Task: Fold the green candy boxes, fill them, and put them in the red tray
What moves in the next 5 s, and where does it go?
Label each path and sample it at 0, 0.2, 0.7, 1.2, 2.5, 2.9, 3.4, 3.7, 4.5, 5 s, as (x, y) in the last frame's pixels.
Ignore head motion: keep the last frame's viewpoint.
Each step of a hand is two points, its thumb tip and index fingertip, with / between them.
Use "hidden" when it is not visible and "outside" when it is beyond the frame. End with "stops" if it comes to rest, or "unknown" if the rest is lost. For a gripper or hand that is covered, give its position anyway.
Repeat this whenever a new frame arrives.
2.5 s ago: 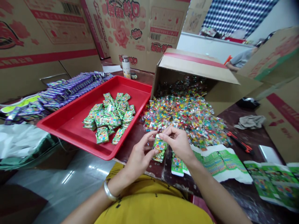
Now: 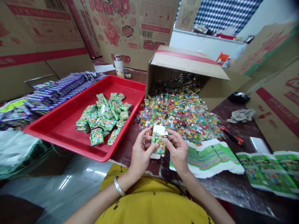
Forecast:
green candy box: (158, 142) (159, 145) (156, 152) (153, 153) (149, 144) (157, 147) (158, 147) (157, 148) (151, 143) hidden
left hand: (159, 145)/(152, 131) (159, 147)/(157, 135) (155, 147)/(150, 139) (152, 149)/(153, 136) (146, 151)/(144, 147) (158, 150)/(159, 144) (159, 149)/(158, 140) (157, 147)/(150, 137) (152, 142)/(150, 131) (145, 122)/(142, 103)
right hand: (164, 140)/(166, 133) (164, 141)/(164, 135) (158, 141)/(161, 141) (156, 138)/(159, 144) (160, 133)/(165, 131) (155, 135)/(154, 138) (160, 139)/(160, 141) (158, 137)/(161, 138) (150, 154)/(151, 130) (184, 139)/(182, 142)

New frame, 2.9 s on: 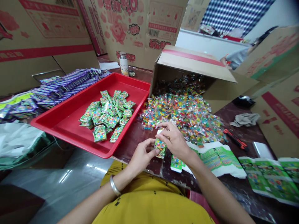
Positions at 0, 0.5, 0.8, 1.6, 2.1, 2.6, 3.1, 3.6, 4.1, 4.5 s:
green candy box: (160, 146) (161, 146) (161, 147) (154, 142) hidden hidden hidden hidden hidden hidden
green candy box: (176, 162) (176, 162) (176, 162) (176, 162) (176, 162) (181, 155) (173, 145) (163, 142) (165, 145) (163, 151)
left hand: (161, 150)/(162, 144) (162, 149)/(162, 139) (161, 147)/(154, 137) (156, 141)/(154, 130) (149, 121)/(147, 102) (177, 167)/(177, 143) (177, 152)/(176, 138) (164, 145)/(165, 143) (162, 149)/(161, 135) (161, 149)/(157, 139)
right hand: (159, 134)/(158, 137) (164, 139)/(163, 141) (162, 137)/(165, 138) (153, 153)/(155, 129) (187, 140)/(185, 143) (181, 143)/(179, 141) (177, 146)/(171, 135) (168, 144)/(169, 138) (167, 142)/(168, 135) (167, 139)/(169, 135)

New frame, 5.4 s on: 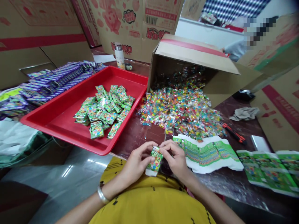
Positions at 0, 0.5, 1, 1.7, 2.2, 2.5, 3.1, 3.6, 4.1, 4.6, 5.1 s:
green candy box: (155, 161) (151, 147) (156, 140) (159, 144) (159, 146) (160, 147) hidden hidden hidden hidden hidden
green candy box: (178, 144) (178, 144) (178, 144) (178, 144) (178, 144) (178, 144) (178, 144) (179, 151) (179, 142) (164, 150) (162, 138)
left hand: (154, 159)/(158, 147) (148, 147)/(144, 135) (156, 145)/(152, 140) (160, 146)/(157, 134) (159, 145)/(153, 134) (159, 146)/(156, 133) (116, 96)/(114, 85) (177, 162)/(176, 138) (179, 154)/(176, 132) (172, 156)/(174, 145) (164, 139)/(162, 133)
right hand: (161, 150)/(162, 154) (167, 129)/(167, 130) (168, 125)/(168, 130) (162, 138)/(161, 135) (159, 135)/(162, 135) (160, 132)/(164, 136) (181, 128)/(180, 121) (177, 140)/(176, 136) (183, 130)/(183, 134) (167, 151)/(171, 150) (166, 136)/(166, 135)

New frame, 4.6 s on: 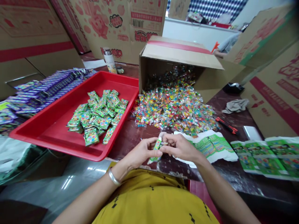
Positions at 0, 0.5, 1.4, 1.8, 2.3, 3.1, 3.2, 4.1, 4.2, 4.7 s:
green candy box: (156, 149) (154, 138) (148, 147) (147, 150) (150, 149) (151, 139) (152, 140) (152, 145) (152, 146) (149, 147)
wrapped candy: hidden hidden hidden hidden (172, 119) (161, 131) hidden hidden hidden hidden
left hand: (165, 155)/(168, 143) (157, 139)/(156, 133) (151, 144)/(147, 135) (151, 146)/(151, 133) (149, 143)/(143, 142) (151, 146)/(152, 138) (153, 146)/(155, 139) (155, 144)/(148, 133) (155, 144)/(148, 133) (153, 147)/(152, 134)
right hand: (161, 150)/(165, 148) (159, 136)/(159, 134) (152, 135)/(156, 135) (154, 137)/(154, 139) (165, 119)/(168, 119) (163, 128)/(163, 130) (160, 131)/(160, 133) (156, 133)/(159, 131) (155, 133)/(158, 134) (154, 133)/(154, 138)

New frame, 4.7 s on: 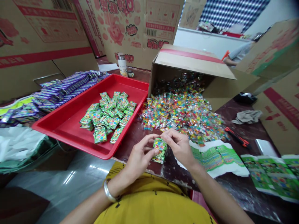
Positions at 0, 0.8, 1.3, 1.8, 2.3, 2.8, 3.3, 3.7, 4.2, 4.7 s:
green candy box: hidden hidden hidden (156, 144) (156, 141) (154, 151) (153, 157) (156, 143) (157, 151) (154, 153)
row of flat green box blanks: (213, 159) (207, 158) (184, 159) (182, 156) (189, 158) stops
left hand: (160, 151)/(160, 138) (196, 174)/(202, 157) (172, 173)/(177, 154) (161, 175)/(167, 157) (156, 157)/(154, 139) (155, 147)/(158, 145) (158, 160)/(164, 154) (156, 143)/(154, 136) (156, 149)/(158, 139) (156, 150)/(152, 141)
right hand: (162, 137)/(161, 142) (206, 148)/(218, 144) (185, 151)/(198, 145) (174, 141)/(171, 137) (161, 131)/(162, 135) (165, 133)/(164, 136) (158, 157)/(160, 155) (161, 142)/(160, 141) (161, 140)/(162, 143) (159, 141)/(160, 142)

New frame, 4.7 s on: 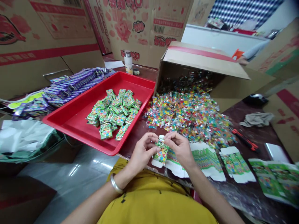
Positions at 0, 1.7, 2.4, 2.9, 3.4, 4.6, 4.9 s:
green candy box: (160, 152) (170, 137) (204, 137) (191, 153) (169, 152) (159, 150) hidden
left hand: (162, 149)/(158, 140) (172, 144)/(168, 138) unknown
right hand: (165, 140)/(167, 142) (180, 127)/(180, 128) (201, 144)/(200, 147) (193, 146)/(187, 142) (173, 140)/(170, 135) (167, 143)/(162, 138) (181, 135)/(178, 136)

